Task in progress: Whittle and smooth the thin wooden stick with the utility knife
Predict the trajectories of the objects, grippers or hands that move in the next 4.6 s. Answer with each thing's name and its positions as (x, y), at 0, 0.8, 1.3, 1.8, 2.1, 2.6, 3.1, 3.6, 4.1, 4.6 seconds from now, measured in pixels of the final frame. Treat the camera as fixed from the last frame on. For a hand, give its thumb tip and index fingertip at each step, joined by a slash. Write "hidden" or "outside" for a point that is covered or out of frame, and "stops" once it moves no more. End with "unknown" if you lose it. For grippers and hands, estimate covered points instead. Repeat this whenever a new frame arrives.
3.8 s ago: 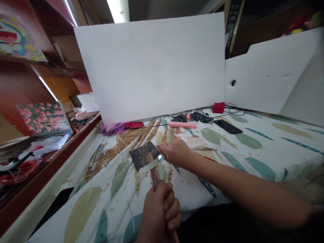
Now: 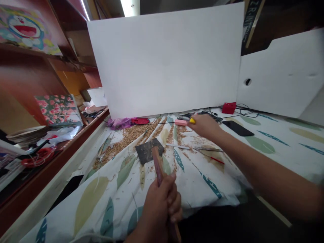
thin reddish wooden stick: (166, 194) (164, 183) (168, 191) (173, 203) (176, 215) (183, 213) (179, 199) (175, 199) (158, 189) (170, 201)
yellow utility knife: (192, 121) (181, 158) (188, 159) (214, 143) (195, 164) (192, 167) (189, 158) (188, 154) (213, 137) (212, 166)
left hand: (182, 178)/(173, 194) (171, 172)/(170, 175) (181, 182)/(175, 182) (185, 193)/(176, 198) (189, 200)/(181, 208) (192, 198)/(188, 208) (194, 189)/(178, 212) (189, 187)/(172, 215) (161, 170)/(159, 184) (182, 186)/(178, 188)
right hand: (189, 122)/(194, 124) (179, 164)/(173, 155) (186, 165)/(181, 156) (215, 144)/(212, 137) (190, 167)/(197, 170) (193, 162)/(192, 163) (192, 153)/(191, 154) (191, 150)/(190, 151) (212, 140)/(214, 137) (186, 167)/(181, 155)

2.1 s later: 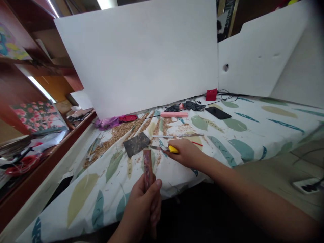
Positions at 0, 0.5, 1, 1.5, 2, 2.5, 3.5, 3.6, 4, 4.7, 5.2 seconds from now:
thin reddish wooden stick: (150, 192) (154, 189) (149, 178) (145, 178) (133, 174) (148, 183) (147, 201) (147, 201) (145, 198) (150, 199) (149, 201)
yellow utility knife: (171, 149) (170, 152) (168, 145) (168, 142) (190, 123) (181, 147) stops
flat metal file: (177, 136) (177, 136) (177, 136) (177, 136) (177, 136) (177, 136) (167, 139) (167, 140) (155, 161) (160, 161) (158, 177)
left hand: (161, 178)/(156, 186) (162, 175)/(160, 185) (160, 167)/(150, 188) (155, 166)/(144, 191) (136, 158)/(135, 169) (157, 168)/(156, 171) (153, 179)/(151, 189) (153, 180)/(151, 189) (153, 177)/(151, 186) (160, 185)/(160, 182) (157, 183)/(159, 182)
right hand: (167, 152)/(173, 154) (170, 148)/(170, 149) (170, 140)/(171, 141) (171, 138)/(170, 139) (188, 126)/(191, 123) (159, 152)/(154, 142) (163, 140)/(164, 137) (162, 141)/(164, 139) (151, 155)/(154, 159) (154, 166)/(160, 173) (153, 170)/(158, 177)

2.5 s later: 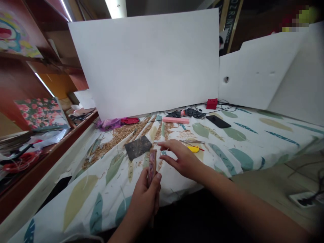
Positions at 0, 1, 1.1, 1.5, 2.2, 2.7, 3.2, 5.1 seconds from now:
thin reddish wooden stick: (151, 187) (151, 206) (151, 206) (149, 202) (153, 204) (152, 206) (153, 206) (147, 197)
flat metal file: (179, 142) (169, 143) (169, 145) (160, 165) (166, 166) (162, 181) (166, 178) (167, 162)
left hand: (161, 173)/(159, 175) (157, 183)/(155, 193) (157, 184)/(155, 194) (157, 181)/(154, 191) (164, 190)/(162, 187) (161, 188)/(161, 186) (162, 189)/(165, 187) (157, 184)/(154, 172)
right hand: (164, 156)/(159, 146) (165, 145)/(166, 142) (164, 146)/(166, 143) (156, 159)/(158, 163) (160, 170)/(164, 177) (158, 174)/(162, 182) (159, 176)/(164, 184) (165, 163)/(165, 170)

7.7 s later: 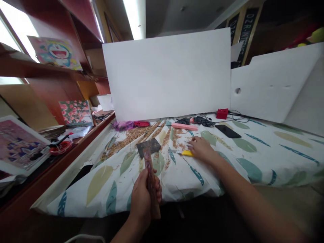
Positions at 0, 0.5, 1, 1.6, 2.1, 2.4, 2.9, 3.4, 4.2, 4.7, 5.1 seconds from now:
thin reddish wooden stick: (151, 182) (156, 192) (165, 198) (166, 198) (161, 197) (169, 206) (161, 196) (152, 182) (145, 179) (140, 179) (142, 183)
yellow utility knife: (187, 153) (178, 158) (180, 166) (181, 164) (186, 159) (183, 171) (163, 154) (160, 146) (148, 149) (141, 146) (153, 142)
left hand: (148, 168)/(156, 171) (165, 181)/(160, 189) (178, 189)/(170, 198) (178, 195)/(163, 219) (170, 183)/(163, 202) (181, 196)/(174, 204) (165, 177)/(158, 194) (157, 165)/(152, 176) (148, 165)/(142, 173) (143, 164)/(136, 173) (151, 171)/(144, 182)
right hand: (191, 148)/(191, 146) (178, 163)/(179, 162) (176, 161)/(180, 166) (183, 157)/(183, 159) (182, 162)/(183, 163) (177, 169)/(181, 172) (163, 151)/(164, 151) (158, 147)/(161, 148) (149, 151)/(150, 149) (142, 144)/(143, 143) unknown

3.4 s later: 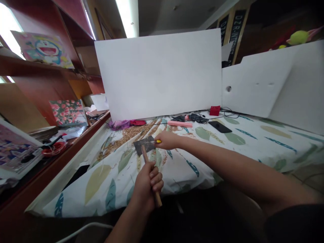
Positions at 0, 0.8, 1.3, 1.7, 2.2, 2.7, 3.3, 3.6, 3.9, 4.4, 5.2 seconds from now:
thin reddish wooden stick: (151, 175) (144, 174) (139, 174) (142, 177) (152, 178) (160, 185) (167, 192) (163, 186) (183, 201) (146, 171) (142, 169)
yellow utility knife: (158, 142) (147, 145) (140, 143) (151, 139) (166, 134) (167, 152) (169, 153) (163, 147) (180, 122) (165, 154) (163, 168)
left hand: (156, 160)/(151, 171) (147, 160)/(141, 169) (142, 160)/(135, 169) (150, 166)/(143, 176) (159, 165)/(153, 173) (168, 172)/(163, 178) (175, 176)/(169, 182) (168, 170)/(164, 175) (181, 184)/(175, 193) (153, 158)/(150, 159) (153, 158)/(149, 163)
right hand: (155, 143)/(158, 144) (146, 148)/(148, 146) (139, 141)/(140, 141) unknown

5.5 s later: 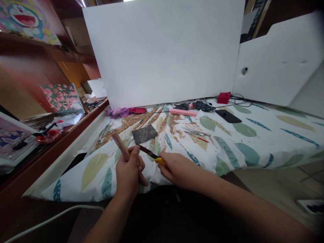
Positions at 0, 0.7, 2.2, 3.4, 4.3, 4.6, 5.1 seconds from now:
thin reddish wooden stick: (130, 160) (152, 176) (166, 191) (165, 190) (165, 186) (166, 185) (156, 181)
yellow utility knife: (159, 160) (175, 144) (177, 148) (179, 154) (182, 140) (228, 117) (177, 143)
left hand: (138, 145)/(138, 149) (164, 161)/(157, 169) (183, 178)/(173, 184) (180, 178)/(170, 186) (187, 193)/(169, 198) (169, 171)/(176, 179) (159, 165)/(162, 164)
right hand: (160, 166)/(161, 166) (168, 148)/(169, 146) (178, 140)/(176, 143) (172, 150)/(177, 154) (190, 131)/(190, 134) (218, 114)/(220, 115) (175, 148)/(174, 144)

